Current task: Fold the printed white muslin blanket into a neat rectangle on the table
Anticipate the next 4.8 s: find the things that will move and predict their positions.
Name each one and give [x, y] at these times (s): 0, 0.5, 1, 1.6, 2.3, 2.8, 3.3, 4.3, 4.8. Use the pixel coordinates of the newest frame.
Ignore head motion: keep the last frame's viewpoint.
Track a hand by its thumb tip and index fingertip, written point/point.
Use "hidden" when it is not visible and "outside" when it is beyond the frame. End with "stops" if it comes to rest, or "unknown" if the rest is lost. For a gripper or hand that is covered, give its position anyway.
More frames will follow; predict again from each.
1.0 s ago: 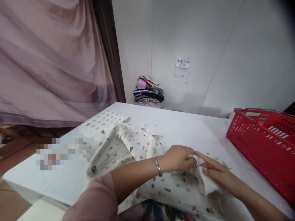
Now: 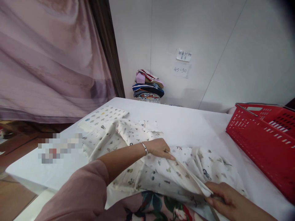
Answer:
left hand: [174, 160]/[162, 155] [146, 161]/[144, 162] [143, 158]/[151, 156] [140, 151]/[144, 151] [143, 148]/[144, 150] [145, 137]/[148, 137] [162, 140]/[160, 142] [177, 154]/[173, 156] [153, 137]/[150, 139]
right hand: [209, 200]/[206, 201] [200, 195]/[202, 201] [201, 198]/[202, 204] [202, 196]/[202, 203] [204, 190]/[202, 190] [206, 171]/[208, 177] [193, 159]/[195, 163] [188, 159]/[186, 158] unknown

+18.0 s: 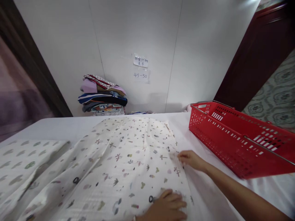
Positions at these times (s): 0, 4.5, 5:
printed white muslin blanket: [115, 169] [125, 162] [127, 162]
right hand: [180, 159]/[177, 161] [178, 120]/[178, 121] [176, 121]/[176, 121]

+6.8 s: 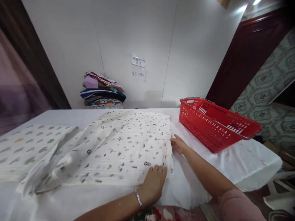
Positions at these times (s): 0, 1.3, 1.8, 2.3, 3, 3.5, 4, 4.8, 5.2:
printed white muslin blanket: [115, 150] [132, 151] [139, 150] [146, 150] [143, 146] [151, 146] [155, 153] [153, 150] [147, 150]
right hand: [170, 140]/[175, 135] [181, 127]/[181, 123] [171, 133]/[170, 128] [165, 143]/[162, 138] [162, 146]/[160, 141] [162, 145]/[161, 141] [151, 142]/[151, 139] [139, 145]/[138, 136] [122, 157]/[121, 148]

